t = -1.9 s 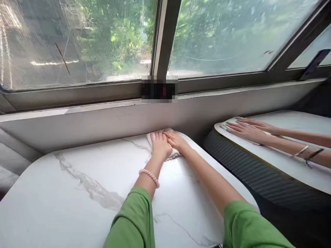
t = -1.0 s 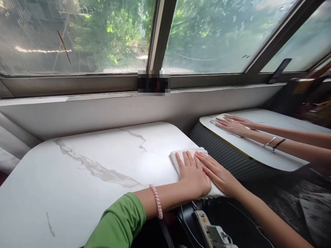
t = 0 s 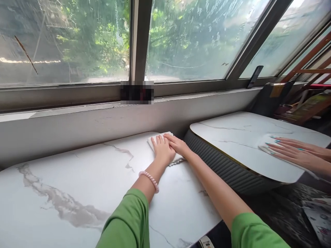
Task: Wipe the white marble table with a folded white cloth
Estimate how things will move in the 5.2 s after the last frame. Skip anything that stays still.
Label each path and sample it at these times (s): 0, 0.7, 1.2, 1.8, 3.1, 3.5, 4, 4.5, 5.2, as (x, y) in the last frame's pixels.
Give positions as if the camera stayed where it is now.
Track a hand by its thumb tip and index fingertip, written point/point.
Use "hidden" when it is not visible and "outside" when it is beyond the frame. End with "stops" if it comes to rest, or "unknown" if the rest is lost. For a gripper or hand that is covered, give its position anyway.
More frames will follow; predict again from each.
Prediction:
folded white cloth: (167, 148) (175, 164) (189, 196) (146, 164) (135, 218) (134, 212) (105, 160) (105, 157) (100, 238)
left hand: (170, 144)/(165, 137) (181, 161)/(173, 149) (198, 198)/(186, 175) (150, 159)/(146, 148) (144, 216)/(141, 187) (139, 207)/(138, 182) (106, 154)/(108, 148) (104, 151)/(105, 143) (103, 226)/(106, 197)
right hand: (170, 142)/(161, 137) (178, 157)/(170, 147) (193, 188)/(181, 171) (149, 155)/(142, 147) (142, 205)/(136, 183) (139, 200)/(132, 179) (110, 151)/(107, 147) (107, 150)/(105, 145) (103, 223)/(99, 200)

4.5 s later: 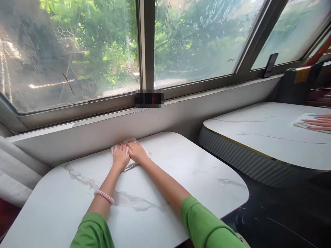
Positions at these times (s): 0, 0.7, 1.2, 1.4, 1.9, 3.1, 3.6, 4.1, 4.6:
folded white cloth: (128, 155) (136, 213) (121, 169) (117, 158) (116, 162) (89, 172) (91, 170) outside (67, 231)
left hand: (127, 149)/(126, 143) (137, 204)/(135, 183) (117, 161)/(118, 153) (113, 152)/(115, 146) (113, 157)/(115, 150) (87, 167)/(88, 160) (88, 166)/(89, 159) (74, 232)/(79, 207) (65, 218)/(67, 198)
right hand: (130, 149)/(126, 145) (137, 201)/(131, 186) (118, 161)/(117, 154) (115, 152)/(114, 147) (115, 156)/(114, 150) (88, 166)/(88, 160) (90, 165)/(90, 159) (83, 230)/(72, 215) (66, 218)/(64, 204)

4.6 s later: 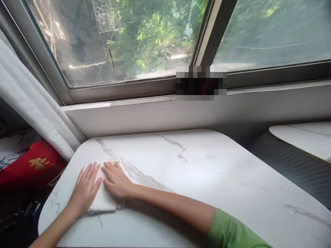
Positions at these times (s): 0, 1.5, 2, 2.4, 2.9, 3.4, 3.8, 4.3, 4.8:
folded white cloth: (101, 189) (76, 216) (77, 183) (92, 150) (93, 154) (98, 205) (111, 219) (119, 153) (122, 150)
left hand: (99, 179)/(101, 164) (72, 203)/(78, 186) (76, 174)/(81, 163) (90, 145)/(93, 139) (91, 150)/(94, 143) (97, 195)/(97, 175) (108, 204)/(109, 184) (118, 145)/(120, 142) (120, 143)/(121, 137)
right hand: (102, 180)/(99, 168) (72, 217)/(76, 192) (76, 176)/(78, 166) (91, 146)/(92, 140) (92, 151)/(94, 143) (98, 198)/(97, 179) (110, 212)/(108, 190) (120, 147)/(117, 141) (123, 144)/(120, 138)

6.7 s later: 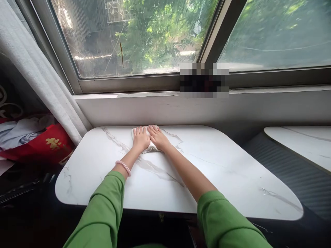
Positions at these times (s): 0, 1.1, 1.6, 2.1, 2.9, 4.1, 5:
folded white cloth: (148, 140) (172, 148) (170, 138) (203, 182) (187, 144) (232, 186) (199, 136)
left hand: (147, 135)/(144, 128) (174, 144)/(172, 135) (172, 133)/(171, 127) (213, 179)/(204, 159) (191, 140)/(189, 131) (250, 189)/(237, 166) (203, 131)/(201, 125)
right hand: (150, 136)/(147, 129) (175, 140)/(169, 135) (172, 131)/(168, 127) (208, 172)/(198, 156) (190, 137)/(184, 131) (240, 180)/(228, 162) (202, 129)/(194, 125)

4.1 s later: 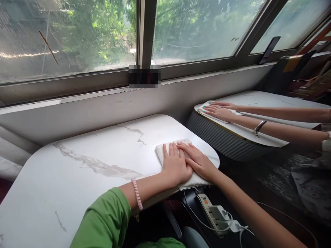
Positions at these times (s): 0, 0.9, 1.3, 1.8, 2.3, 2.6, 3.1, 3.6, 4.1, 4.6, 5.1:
folded white cloth: (181, 164) (154, 128) (166, 139) (193, 155) (168, 127) (164, 122) (171, 129) (191, 152) (169, 149) (147, 129) (146, 133)
left hand: (191, 162)/(181, 146) (156, 122)/(153, 118) (169, 134)/(164, 126) (202, 150)/(193, 137) (172, 123)/(169, 117) (167, 117)/(165, 114) (175, 124)/(171, 118) (198, 150)/(192, 138) (173, 144)/(169, 135) (148, 126)/(148, 121) (148, 130)/(146, 124)
right hand: (185, 157)/(175, 145) (155, 121)/(149, 118) (167, 132)/(160, 126) (198, 147)/(188, 138) (170, 121)/(164, 119) (166, 117)/(160, 115) (174, 123)/(167, 120) (195, 147)/(186, 139) (171, 142)/(164, 136) (148, 124)/(143, 122) (148, 129)/(142, 125)

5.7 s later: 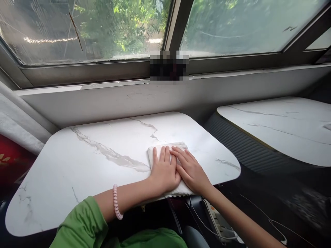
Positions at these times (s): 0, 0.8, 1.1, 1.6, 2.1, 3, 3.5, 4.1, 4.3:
folded white cloth: (172, 171) (140, 140) (131, 130) (131, 131) (136, 182) (105, 134) (108, 158) (91, 176) (91, 145)
left hand: (180, 169)/(175, 152) (143, 136)/(142, 127) (132, 126)/(133, 120) (133, 128)/(132, 122) (139, 178)/(140, 160) (101, 129)/(105, 123) (104, 150)/(107, 141) (85, 165)/(89, 154) (84, 138)/(88, 134)
right hand: (177, 164)/(167, 150) (142, 133)/(137, 128) (133, 123)/(129, 120) (134, 125)/(129, 122) (139, 174)/(132, 159) (106, 130)/(105, 123) (106, 153)/(107, 141) (87, 168)/(86, 154) (86, 141)/(88, 134)

